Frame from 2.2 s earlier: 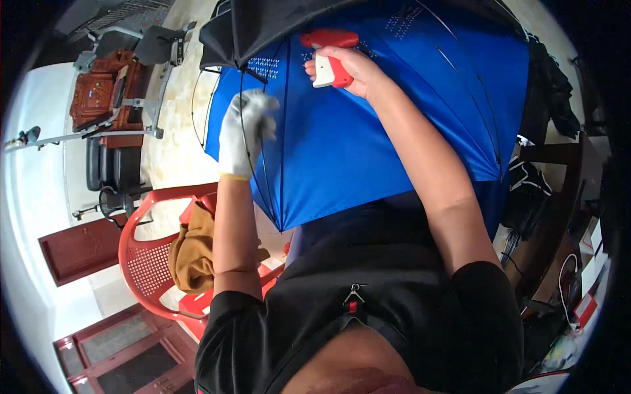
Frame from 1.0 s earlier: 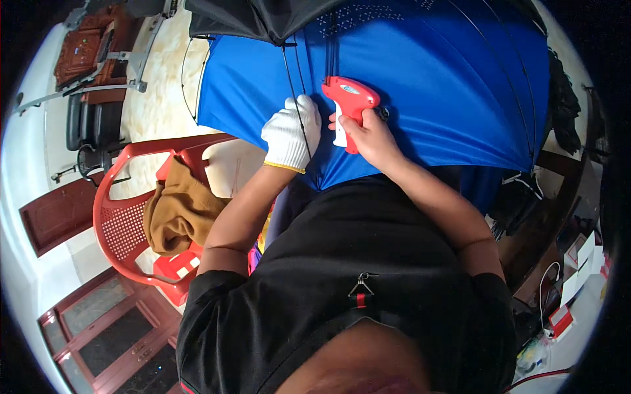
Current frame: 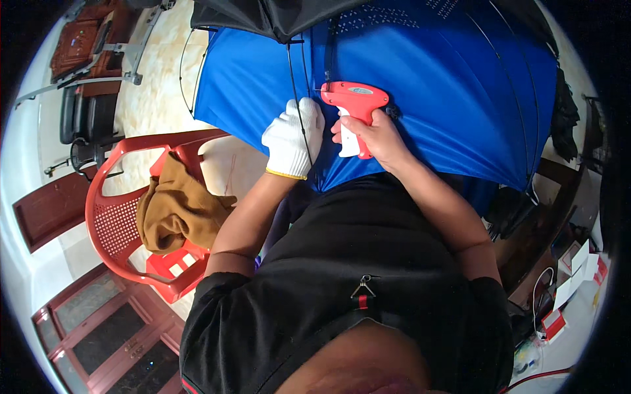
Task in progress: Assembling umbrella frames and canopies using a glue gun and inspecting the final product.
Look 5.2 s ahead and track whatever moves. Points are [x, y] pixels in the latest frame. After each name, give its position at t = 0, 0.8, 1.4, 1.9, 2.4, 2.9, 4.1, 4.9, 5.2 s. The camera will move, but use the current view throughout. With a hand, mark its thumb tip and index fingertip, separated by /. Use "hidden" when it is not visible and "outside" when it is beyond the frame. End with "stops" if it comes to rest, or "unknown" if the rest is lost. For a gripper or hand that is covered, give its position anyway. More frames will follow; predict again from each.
red and white tagging gun: [356, 109] [352, 109] [576, 183] [444, 146] [384, 184] [417, 141] [348, 28] [345, 33] [341, 29]
blue and black umbrella: [375, 71] [369, 71] [382, 31] [389, 37] [400, 49] [397, 22] [378, 51] [375, 56] [376, 55]
left hand: [316, 108]/[305, 115] [319, 112]/[311, 118] [284, 104]/[276, 113] [175, 46]/[167, 43] outside [230, 5]/[238, 7] [306, 36]/[305, 40] [309, 37]/[304, 41] [315, 33]/[313, 36]
right hand: [343, 119]/[338, 114] [341, 120]/[336, 118] [567, 164]/[561, 132] [436, 155]/[428, 130] [381, 200]/[382, 185] [399, 156]/[389, 134] [333, 33]/[328, 28] [329, 38]/[325, 29] [327, 38]/[322, 30]

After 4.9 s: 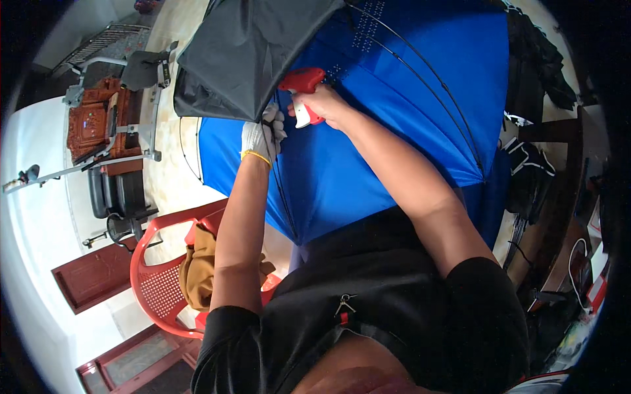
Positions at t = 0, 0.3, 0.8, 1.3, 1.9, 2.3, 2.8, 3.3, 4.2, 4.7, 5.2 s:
red and white tagging gun: [305, 89] [301, 86] [298, 59] [312, 90] [326, 147] [324, 148] [318, 152] [315, 159] [309, 159] [560, 134] [387, 195]
blue and black umbrella: [343, 97] [343, 96] [341, 85] [333, 98] [333, 102] [330, 104] [325, 105] [325, 109] [319, 112] [279, 118] [312, 102]
left hand: [275, 105]/[273, 109] [278, 100]/[278, 103] [232, 107]/[238, 113] [287, 155]/[288, 160] [291, 160]/[294, 164] [288, 163]/[288, 167] [283, 166]/[282, 169] [291, 170]/[288, 174] [291, 170]/[292, 172] [234, 172]/[238, 173] [167, 140]/[160, 139]
right hand: [292, 99]/[288, 91] [291, 99]/[286, 93] [283, 61]/[277, 61] [300, 99]/[296, 97] [320, 155]/[317, 152] [316, 157]/[314, 153] [311, 163]/[307, 159] [307, 170]/[304, 167] [300, 174]/[299, 175] [549, 120]/[527, 80] [377, 210]/[367, 188]

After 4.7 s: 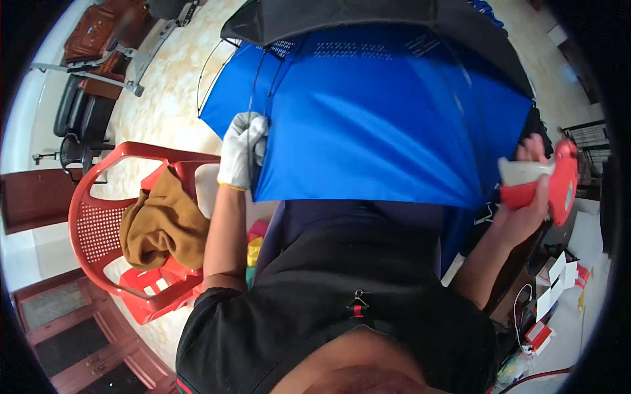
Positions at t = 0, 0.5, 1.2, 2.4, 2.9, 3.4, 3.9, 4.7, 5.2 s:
red and white tagging gun: [544, 182] [406, 192] [392, 188] [364, 63] [348, 77] [356, 78] [357, 79] [353, 77] [360, 56]
blue and black umbrella: [363, 89] [379, 93] [365, 59] [371, 88] [367, 98] [371, 98] [371, 98] [376, 94] [380, 83]
left hand: [261, 121]/[260, 124] [205, 58]/[195, 55] outside [327, 72]/[324, 76] [322, 76]/[320, 80] [322, 75]/[320, 81] [322, 75]/[321, 82] [339, 73]/[336, 82] [304, 42]/[308, 53]
right hand: [541, 171]/[532, 146] [396, 201]/[389, 181] [390, 197]/[385, 181] [357, 61]/[347, 55] [337, 82]/[338, 77] [343, 81]/[340, 74] [346, 82]/[346, 73] [340, 82]/[335, 75] [357, 48]/[344, 46]

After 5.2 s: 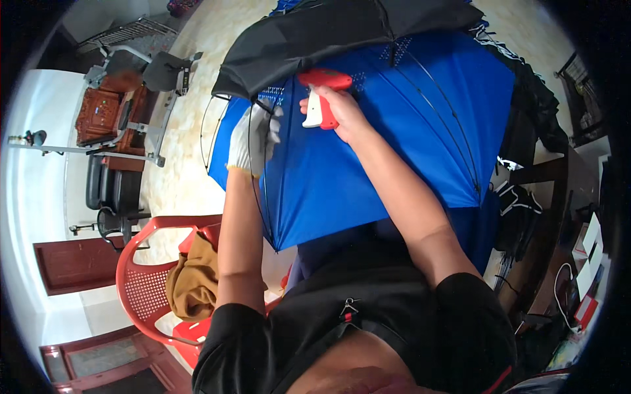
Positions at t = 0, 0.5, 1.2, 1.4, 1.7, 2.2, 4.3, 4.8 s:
red and white tagging gun: [323, 92] [332, 104] [340, 169] [341, 169] [342, 171] [341, 169] [389, 229] [393, 223]
blue and black umbrella: [355, 108] [350, 126] [350, 132] [349, 132] [348, 133] [346, 133] [356, 99] [361, 96]
left hand: [265, 101]/[273, 109] [299, 163]/[284, 171] [310, 173]/[299, 180] [310, 172]/[300, 180] [309, 174]/[300, 180] [308, 176]/[302, 181] [178, 28]/[172, 18] [277, 77]/[281, 82]
right hand: [316, 86]/[307, 87] [323, 107]/[317, 106] [333, 182]/[335, 175] [333, 184]/[336, 177] [332, 182]/[331, 176] [331, 180]/[328, 175] [376, 251]/[364, 239] [379, 240]/[370, 226]

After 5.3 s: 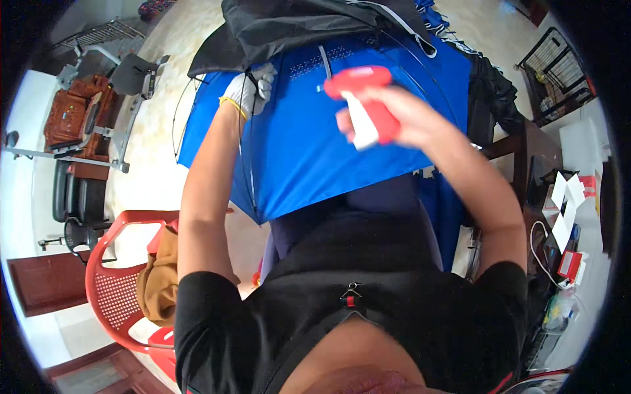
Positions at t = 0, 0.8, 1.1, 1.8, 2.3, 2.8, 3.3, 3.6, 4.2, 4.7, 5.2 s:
red and white tagging gun: [362, 98] [297, 78] [293, 82] [297, 82] [298, 84] [298, 72] [310, 66] [319, 103] [320, 146] stops
blue and black umbrella: [320, 91] [313, 98] [310, 98] [310, 96] [311, 96] [309, 90] [316, 95] [313, 102] [312, 120] stops
left hand: [271, 67]/[272, 72] [265, 94]/[267, 98] [264, 94]/[265, 99] [272, 92]/[272, 99] [272, 92]/[273, 100] [243, 75]/[249, 82] [267, 132]/[253, 137] [280, 141]/[271, 149] [285, 154]/[281, 161] stops
right hand: [358, 92]/[340, 100] [287, 85]/[285, 82] [285, 89]/[282, 87] [287, 87]/[284, 91] [288, 89]/[286, 91] [289, 74]/[283, 77] [303, 68]/[297, 74] [315, 107]/[308, 107] [316, 159]/[314, 151] stops

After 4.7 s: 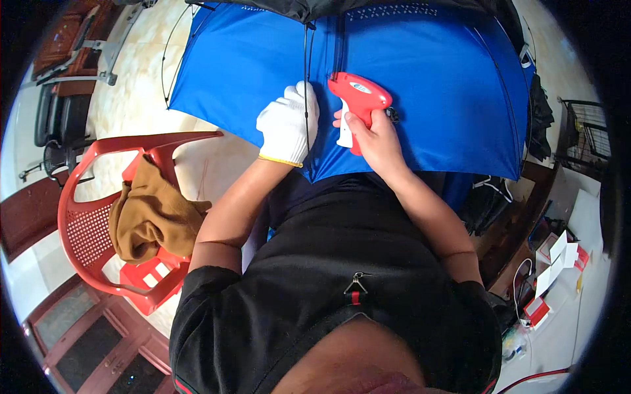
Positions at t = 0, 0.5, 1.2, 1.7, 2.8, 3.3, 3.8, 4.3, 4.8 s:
red and white tagging gun: [358, 102] [361, 101] [358, 102] [522, 175] hidden hidden [516, 292] stops
blue and black umbrella: [347, 65] [349, 63] [353, 64] [383, 38] [394, 34] [396, 26] [415, 43] [420, 51] [461, 70]
left hand: [307, 94]/[301, 101] [308, 96]/[304, 101] [314, 103]/[311, 104] [276, 89]/[269, 84] [292, 82]/[288, 83] [311, 78]/[301, 78] [338, 93]/[331, 92] [357, 117]/[352, 112] [334, 85]/[326, 83]
right hand: [346, 114]/[343, 105] [348, 112]/[342, 104] [344, 113]/[340, 112] [494, 195]/[493, 170] [535, 324]/[556, 319] outside unknown

